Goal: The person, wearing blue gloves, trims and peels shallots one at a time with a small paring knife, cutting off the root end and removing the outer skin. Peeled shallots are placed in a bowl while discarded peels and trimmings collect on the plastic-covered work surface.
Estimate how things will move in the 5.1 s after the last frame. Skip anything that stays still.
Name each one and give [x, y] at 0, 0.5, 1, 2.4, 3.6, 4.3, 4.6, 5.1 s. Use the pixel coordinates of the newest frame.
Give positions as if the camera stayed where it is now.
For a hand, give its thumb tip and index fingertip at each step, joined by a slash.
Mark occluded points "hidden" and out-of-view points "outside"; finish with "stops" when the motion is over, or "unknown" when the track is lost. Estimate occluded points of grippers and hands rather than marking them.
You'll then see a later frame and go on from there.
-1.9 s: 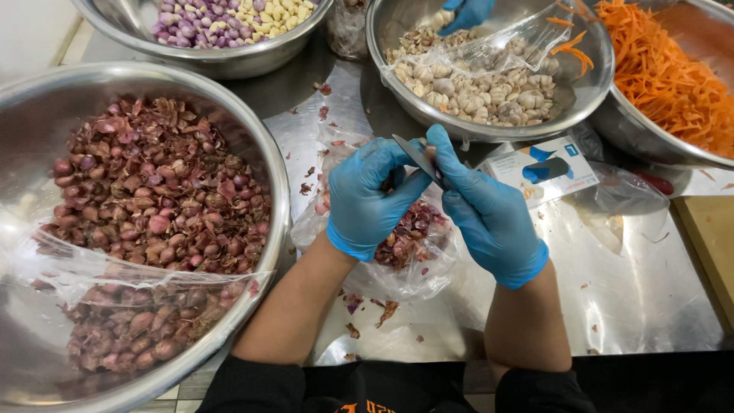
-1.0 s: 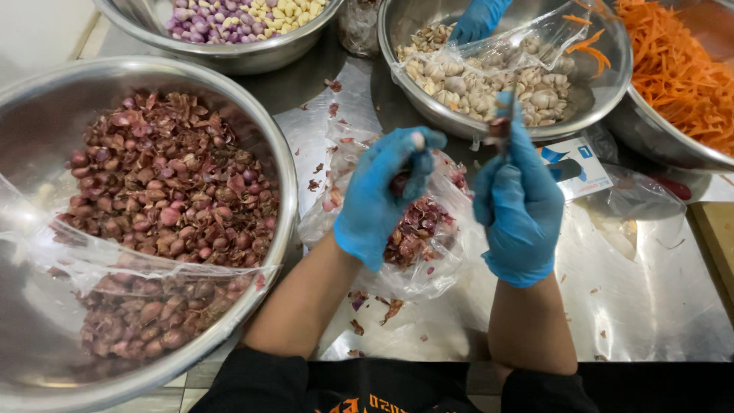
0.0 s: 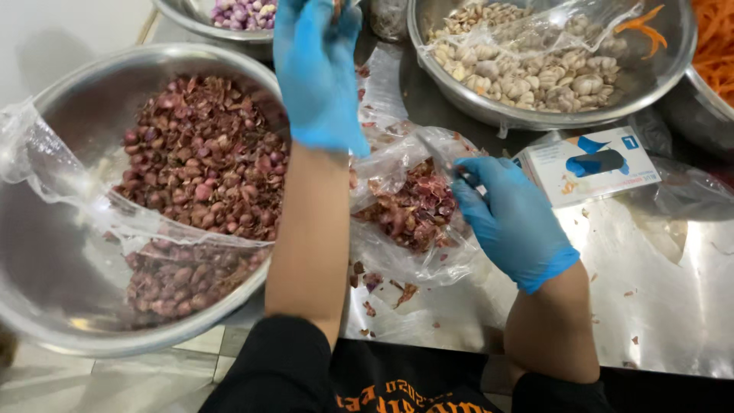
small paring knife: [450, 168] [450, 138] [418, 135] [444, 122] [411, 137] [396, 119] [422, 123] [412, 123]
purple-pink shallot: hidden [423, 131] [404, 135] [419, 137] [412, 126] [404, 120] stops
right hand: [463, 182]/[461, 161] [471, 169]/[478, 102] [447, 165]/[437, 103] [455, 152]/[442, 148] [439, 163]/[430, 97] [420, 155]/[411, 98] [427, 147]/[420, 104] [430, 160]/[423, 98]

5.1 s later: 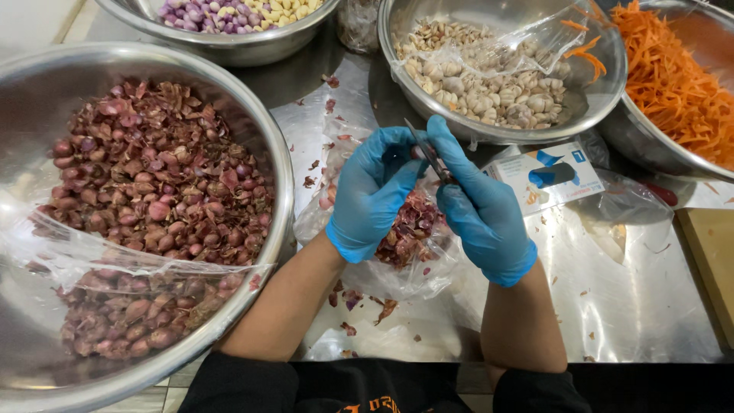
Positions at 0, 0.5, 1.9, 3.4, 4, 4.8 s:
small paring knife: [430, 155] [459, 163] [420, 178] [446, 172] [421, 156] [469, 183]
purple-pink shallot: [419, 151] [426, 170] [418, 154] [438, 183] [417, 159] [445, 200]
left hand: [416, 165]/[417, 138] [418, 169]/[424, 148] [423, 187]/[424, 167] [434, 198]/[437, 173] [416, 167]/[416, 150] [440, 213]/[456, 184]
right hand: [449, 194]/[442, 131] [479, 183]/[437, 157] [446, 202]/[437, 154] [455, 197]/[457, 162] [437, 185]/[444, 146] [474, 206]/[469, 180]

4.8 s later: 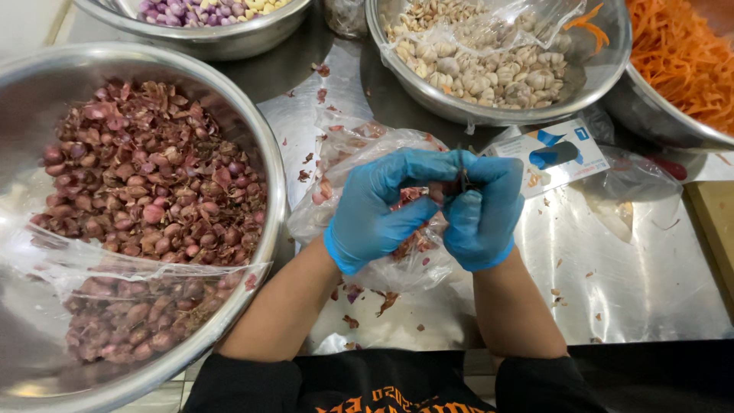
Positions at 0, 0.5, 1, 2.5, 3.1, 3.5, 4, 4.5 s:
small paring knife: [461, 172] [436, 163] [415, 166] [421, 137] [435, 133] [469, 137] [460, 144] [405, 158]
purple-pink shallot: [437, 190] [412, 158] [408, 162] [412, 156] [411, 155] [410, 150] [412, 147] [417, 154]
left hand: [433, 204]/[448, 173] [409, 165]/[416, 140] [409, 170]/[405, 150] [414, 167]/[404, 127] [407, 165]/[409, 136] [401, 154]/[402, 129] [408, 165]/[407, 128] [409, 167]/[404, 142]
right hand: [467, 196]/[462, 169] [457, 190]/[469, 115] [437, 196]/[426, 154] [443, 184]/[432, 138] [450, 179]/[444, 130] [473, 168]/[477, 114] [471, 180]/[487, 103] [429, 192]/[426, 129]

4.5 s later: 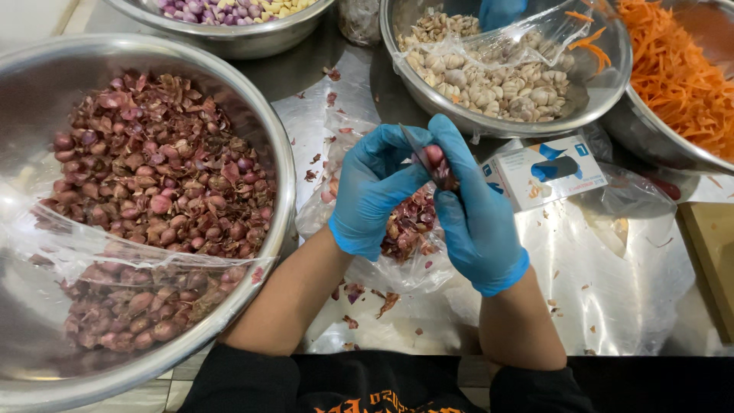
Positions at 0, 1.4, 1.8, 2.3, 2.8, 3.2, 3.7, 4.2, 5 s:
small paring knife: [422, 157] [459, 160] [437, 154] [419, 130] [443, 158] [464, 149] [425, 163] [424, 163] [436, 156]
purple-pink shallot: [432, 155] [416, 143] [420, 150] [413, 133] [415, 137] [410, 143] [428, 156] [422, 149] [411, 143]
left hand: [424, 167]/[421, 142] [414, 146]/[416, 137] [419, 155]/[420, 139] [401, 145]/[411, 128] [415, 141]/[421, 125] [402, 142]/[414, 132] [416, 155]/[431, 152] [419, 160]/[426, 154] [411, 148]/[414, 144]
right hand: [443, 192]/[445, 131] [474, 184]/[469, 120] [446, 180]/[437, 130] [434, 172]/[433, 119] [455, 169]/[434, 135] [477, 163]/[453, 126] [455, 196]/[447, 137] [452, 195]/[441, 141] [444, 185]/[427, 136]

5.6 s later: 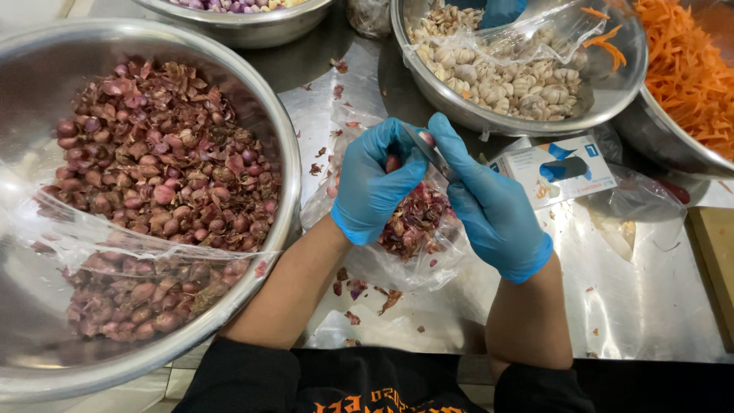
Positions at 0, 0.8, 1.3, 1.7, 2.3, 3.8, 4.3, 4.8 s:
small paring knife: [430, 153] [433, 155] [439, 134] [443, 135] [440, 153] [473, 147] [432, 157] [443, 161]
purple-pink shallot: [425, 140] [430, 141] [430, 136] [434, 142] [439, 149] [430, 144] [430, 139] [439, 143]
left hand: [424, 158]/[424, 154] [429, 160]/[430, 157] [424, 152]/[427, 143] [428, 147]/[435, 140] [431, 156]/[436, 146] [428, 149]/[436, 128] [425, 153]/[431, 129] [428, 156]/[430, 135]
right hand: [455, 188]/[443, 130] [456, 188]/[448, 129] [454, 178]/[447, 125] [458, 178]/[449, 124] [462, 194]/[451, 131] [484, 166]/[457, 127] [456, 195]/[452, 127] [463, 197]/[447, 140]

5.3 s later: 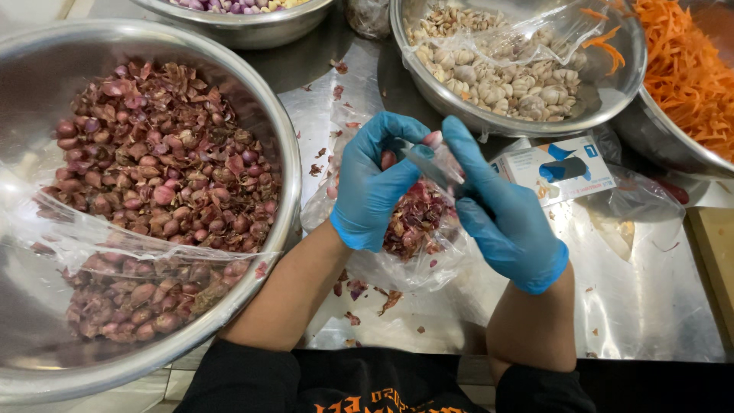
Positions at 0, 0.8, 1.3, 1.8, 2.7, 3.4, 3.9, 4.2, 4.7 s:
small paring knife: [434, 170] [422, 145] [429, 147] [444, 154] [439, 148] [429, 141] [425, 147] [419, 140] [443, 141]
left hand: [430, 155]/[426, 139] [413, 137]/[418, 122] [423, 150]/[422, 135] [424, 149]/[422, 128] [423, 142]/[421, 117] [426, 152]/[426, 126] [430, 153]/[429, 123] [425, 153]/[423, 126] [422, 145]/[427, 121]
right hand: [466, 202]/[458, 138] [440, 179]/[443, 124] [446, 183]/[445, 132] [452, 187]/[442, 126] [454, 175]/[438, 131] [453, 180]/[450, 127] [447, 182]/[446, 123] [443, 178]/[442, 124] [455, 171]/[446, 129]

